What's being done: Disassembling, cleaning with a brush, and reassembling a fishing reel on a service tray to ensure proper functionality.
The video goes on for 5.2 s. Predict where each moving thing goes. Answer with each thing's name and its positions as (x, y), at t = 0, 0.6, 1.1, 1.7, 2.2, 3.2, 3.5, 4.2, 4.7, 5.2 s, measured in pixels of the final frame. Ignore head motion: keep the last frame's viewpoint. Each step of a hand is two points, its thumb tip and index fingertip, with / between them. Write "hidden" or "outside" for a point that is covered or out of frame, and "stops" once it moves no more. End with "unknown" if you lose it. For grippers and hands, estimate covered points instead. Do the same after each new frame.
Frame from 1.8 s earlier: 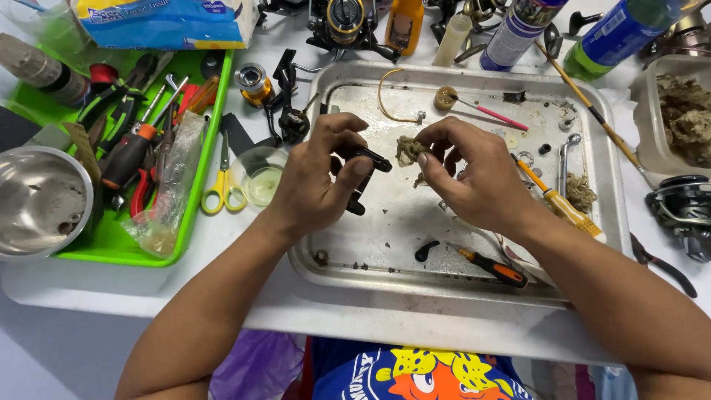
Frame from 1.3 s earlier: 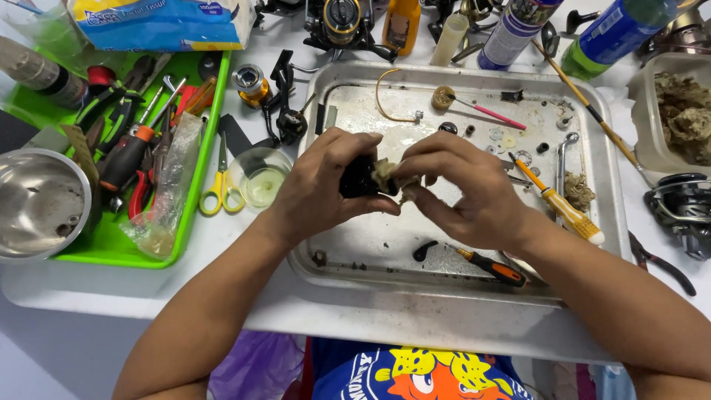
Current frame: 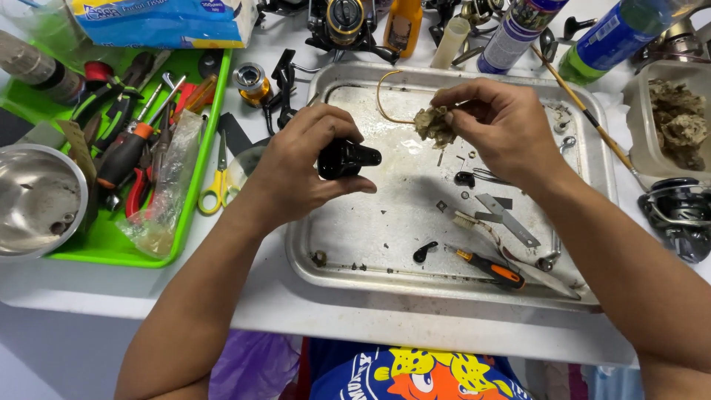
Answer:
black fishing reel rotor: (342, 159) (309, 133) (312, 132) (341, 158) (344, 160) stops
crumpled dirty tissue wad: (434, 124) (379, 98) (357, 110) (360, 121) stops
white and pink toothbrush: (513, 260) (513, 260) (513, 260) (513, 260) (515, 256) (461, 208) (469, 182) (452, 182) (465, 169) (467, 169)
left hand: (375, 183)/(358, 137) (345, 155)/(320, 110) (349, 153)/(324, 111) (374, 193)/(360, 138) (362, 186)/(364, 141) (355, 179)/(356, 133) (363, 175)/(352, 136) (364, 181)/(350, 147) (363, 181)/(362, 140) (357, 182)/(358, 146)
right hand: (449, 119)/(438, 102) (380, 87)/(371, 81) (364, 102)/(352, 96) (469, 185)/(478, 177) (520, 276)/(538, 267) (466, 221)/(464, 210) (463, 204)/(449, 178) (437, 205)/(423, 188) (466, 189)/(442, 179) (475, 193)/(449, 172)

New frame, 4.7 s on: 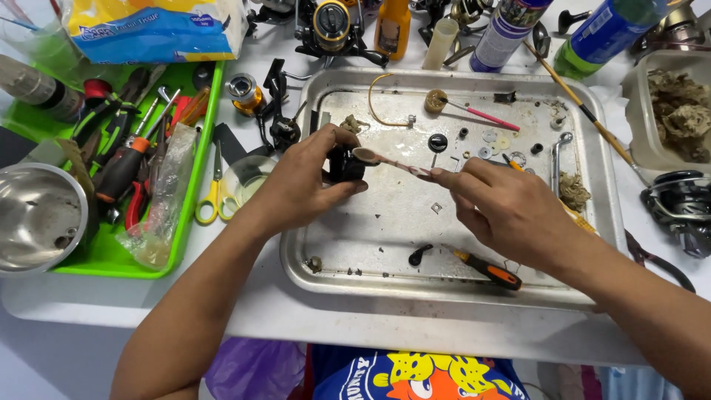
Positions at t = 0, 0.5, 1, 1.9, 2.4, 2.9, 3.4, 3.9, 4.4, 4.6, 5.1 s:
white and pink toothbrush: (433, 177) (447, 175) (449, 185) (434, 183) (436, 181) (427, 175) (446, 170) (428, 190) (441, 189) (435, 179) (433, 176)
left hand: (359, 185)/(355, 144) (352, 185)/(352, 150) (343, 183)/(353, 141) (361, 191)/(358, 145) (365, 190)/(362, 147) (362, 187)/(354, 145) (344, 176)/(343, 134) (342, 179)/(341, 138) (338, 181)/(345, 138) (337, 181)/(341, 138) (361, 184)/(353, 144)
right hand: (461, 189)/(437, 181) (472, 193)/(444, 172) (462, 202)/(446, 185) (447, 194)/(431, 179) (451, 195)/(436, 179) (446, 191)/(431, 177) (466, 181)/(454, 173) (450, 199)/(433, 189) (469, 197)/(456, 191) (459, 189)/(440, 178) (465, 196)/(436, 175)

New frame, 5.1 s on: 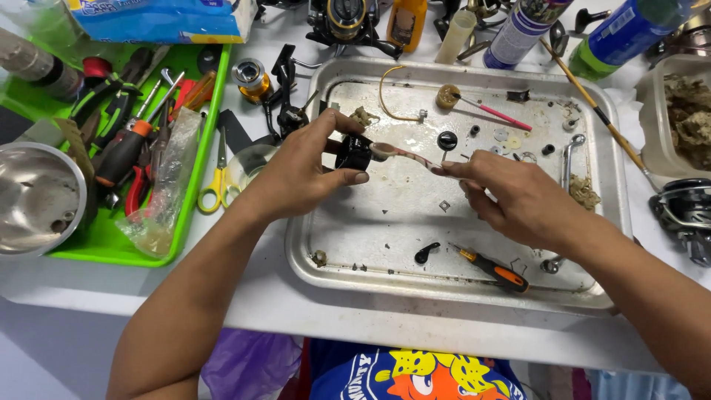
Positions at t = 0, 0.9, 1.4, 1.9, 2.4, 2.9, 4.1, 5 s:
white and pink toothbrush: (444, 172) (448, 170) (448, 174) (435, 163) (448, 169) (442, 167) (450, 174) (443, 157)
left hand: (367, 177)/(359, 136) (356, 162)/(347, 121) (359, 165)/(349, 124) (368, 173)/(361, 129) (355, 172)/(356, 130) (353, 166)/(351, 126) (357, 158)/(345, 119) (364, 134)/(358, 133)
right hand: (470, 193)/(442, 170) (462, 183)/(444, 169) (463, 189)/(445, 175) (452, 177)/(433, 160) (464, 177)/(447, 167) (458, 178)/(441, 167) (465, 185)/(448, 169) (454, 160)/(447, 152)

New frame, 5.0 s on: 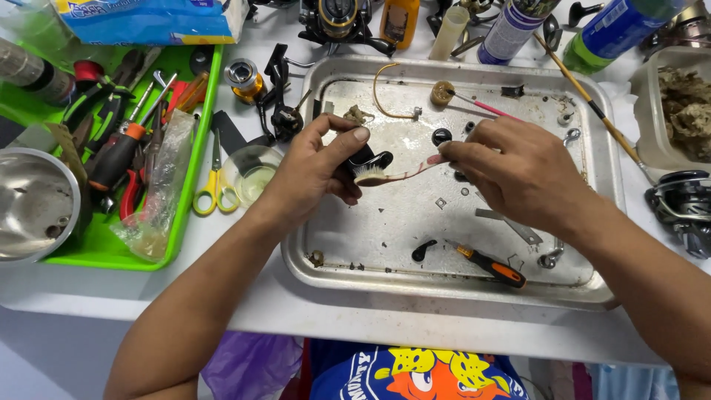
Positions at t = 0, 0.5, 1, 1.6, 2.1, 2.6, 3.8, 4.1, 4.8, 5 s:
black fishing reel rotor: (360, 159) (357, 165) (337, 133) (335, 127) (341, 136) (347, 151) (354, 169) stops
white and pink toothbrush: (443, 157) (451, 153) (443, 161) (433, 192) (428, 183) (442, 156) (445, 156) (444, 155) (440, 165) (440, 163)
left hand: (364, 134)/(358, 133) (366, 136)/(354, 141) (352, 132)/(350, 100) (345, 136)/(355, 107) (354, 140)/(355, 119) (364, 145)/(360, 138) (365, 153)/(367, 151) (368, 151)/(364, 148) (370, 157)/(364, 153) (369, 156)/(363, 152)
right hand: (454, 160)/(447, 152) (460, 159)/(449, 150) (453, 164)/(448, 158) (443, 196)/(424, 191) (438, 187)/(419, 179) (456, 158)/(439, 150) (464, 159)/(441, 151) (460, 157)/(441, 150) (457, 168)/(436, 161) (459, 165)/(437, 158)

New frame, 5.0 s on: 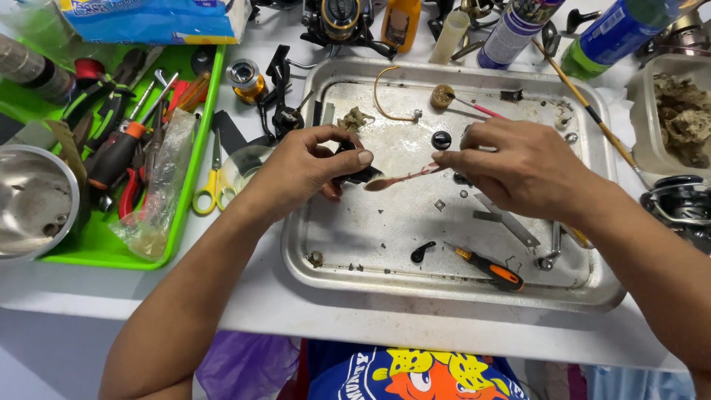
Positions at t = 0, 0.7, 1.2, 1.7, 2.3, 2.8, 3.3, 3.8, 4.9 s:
white and pink toothbrush: (440, 164) (447, 154) (438, 177) (453, 158) (451, 162) (453, 164) (443, 178) (451, 162) (461, 163)
right hand: (459, 166)/(438, 160) (467, 155)/(445, 152) (451, 181)/(431, 173) (471, 159)/(452, 152) (468, 162)/(447, 159) (472, 163)/(449, 159) (460, 177)/(436, 173) (470, 160)/(450, 157) (479, 167)/(458, 157)

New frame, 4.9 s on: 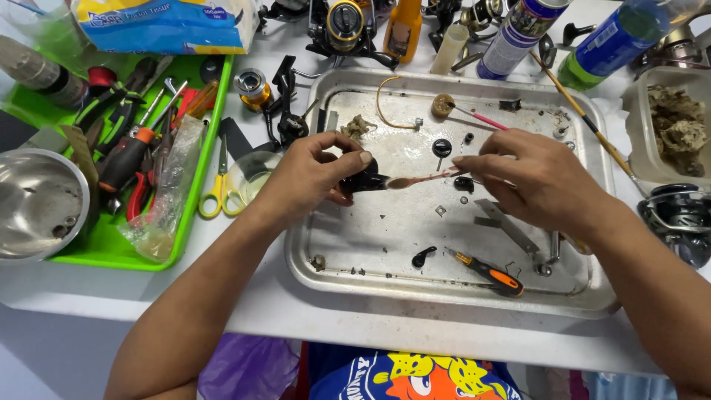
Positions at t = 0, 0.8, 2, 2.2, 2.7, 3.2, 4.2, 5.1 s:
black fishing reel rotor: (360, 176) (364, 160) (258, 172) (258, 176) (252, 152) (243, 153) (280, 179) (275, 170)
white and pink toothbrush: (460, 170) (469, 161) stops
left hand: (369, 157)/(364, 161) (363, 184)/(354, 136) (263, 198)/(243, 157) (263, 203)/(237, 163) (258, 178)/(244, 137) (246, 176)/(237, 133) (280, 191)/(278, 163) (278, 187)/(275, 150)
right hand: (478, 174)/(458, 165) (482, 172)/(469, 154) (481, 171)/(470, 156) stops

